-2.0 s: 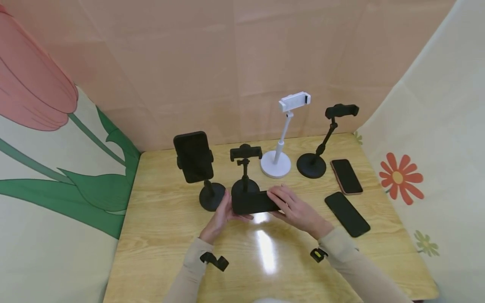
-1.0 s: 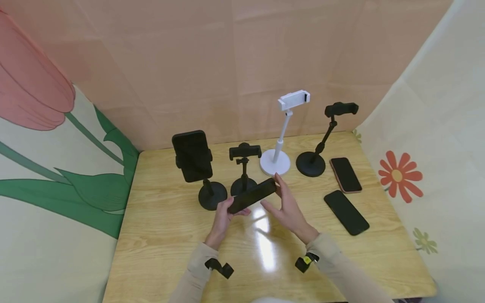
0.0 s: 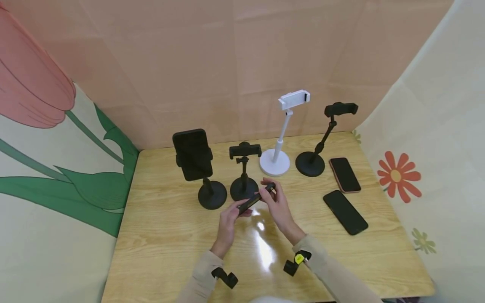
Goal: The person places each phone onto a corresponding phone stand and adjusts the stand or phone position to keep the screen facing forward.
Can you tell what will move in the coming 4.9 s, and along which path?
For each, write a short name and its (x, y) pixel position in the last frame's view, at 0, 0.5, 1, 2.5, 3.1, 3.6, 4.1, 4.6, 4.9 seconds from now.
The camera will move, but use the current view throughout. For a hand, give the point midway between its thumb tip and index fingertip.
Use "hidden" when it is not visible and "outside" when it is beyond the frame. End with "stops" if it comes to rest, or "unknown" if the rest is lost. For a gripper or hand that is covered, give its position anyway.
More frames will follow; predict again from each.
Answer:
black smartphone: (255, 199) (252, 196) (254, 189) (252, 165) (248, 160) (247, 158) (246, 155) stops
left hand: (257, 204) (251, 195) (244, 176) (246, 150) (246, 150) (246, 151) (249, 152) stops
right hand: (275, 183) (272, 180) (270, 177) (261, 153) (254, 145) (250, 143) (249, 139) (251, 139) (254, 137)

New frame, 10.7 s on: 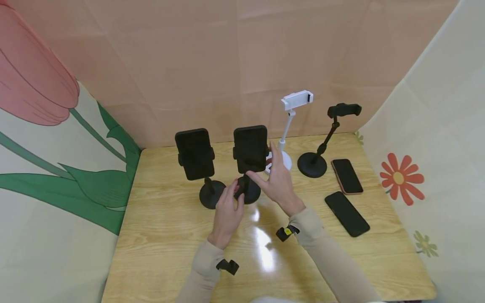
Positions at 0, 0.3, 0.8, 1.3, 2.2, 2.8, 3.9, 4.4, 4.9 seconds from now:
white phone stand: (283, 138) (283, 138) (283, 138) (283, 138) (283, 138) (283, 140) (287, 153) (289, 156) (289, 159)
left hand: (253, 187) (252, 192) (250, 199) (251, 206) (256, 214) (260, 217) (278, 203) (282, 198) (286, 200)
right hand: (272, 156) (273, 165) (280, 174) (285, 180) (287, 181) (287, 183) (287, 195) (288, 200) (289, 203)

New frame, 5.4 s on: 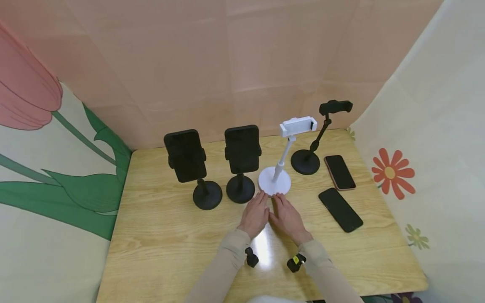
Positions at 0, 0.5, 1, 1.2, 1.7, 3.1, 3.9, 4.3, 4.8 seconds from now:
left hand: (280, 200) (280, 202) (277, 206) (274, 209) (266, 214) (247, 221) stops
right hand: (283, 204) (284, 204) (284, 205) (287, 204) (304, 205) (345, 203) (350, 204) (350, 205) (348, 201)

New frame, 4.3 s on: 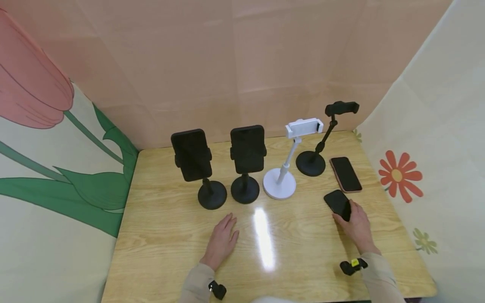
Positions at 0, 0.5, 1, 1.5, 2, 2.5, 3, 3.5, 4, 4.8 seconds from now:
black smartphone: (346, 210) (343, 208) (332, 195) (307, 199) (289, 208) (273, 221) (270, 224) (269, 222) (265, 219) (265, 216)
left hand: (250, 225) (251, 223) (254, 222) (261, 216) (264, 210) (269, 206) (270, 215) (271, 218) (267, 219) (266, 220)
right hand: (355, 207) (354, 203) (344, 193) (320, 198) (300, 209) (284, 223) (280, 226) (279, 224) (282, 215) (290, 205)

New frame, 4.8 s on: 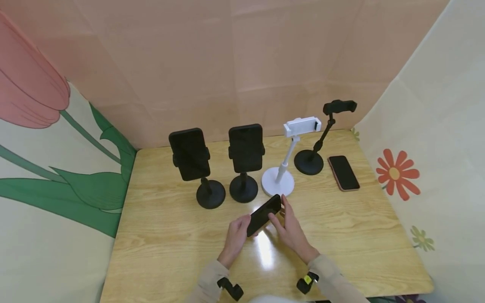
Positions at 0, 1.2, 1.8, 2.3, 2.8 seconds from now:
black smartphone: (264, 215) (277, 207) (288, 192) (293, 181) (305, 162)
left hand: (265, 219) (281, 216) (283, 204) (289, 186) (289, 160)
right hand: (289, 204) (295, 191) (306, 176) (309, 163) (322, 147)

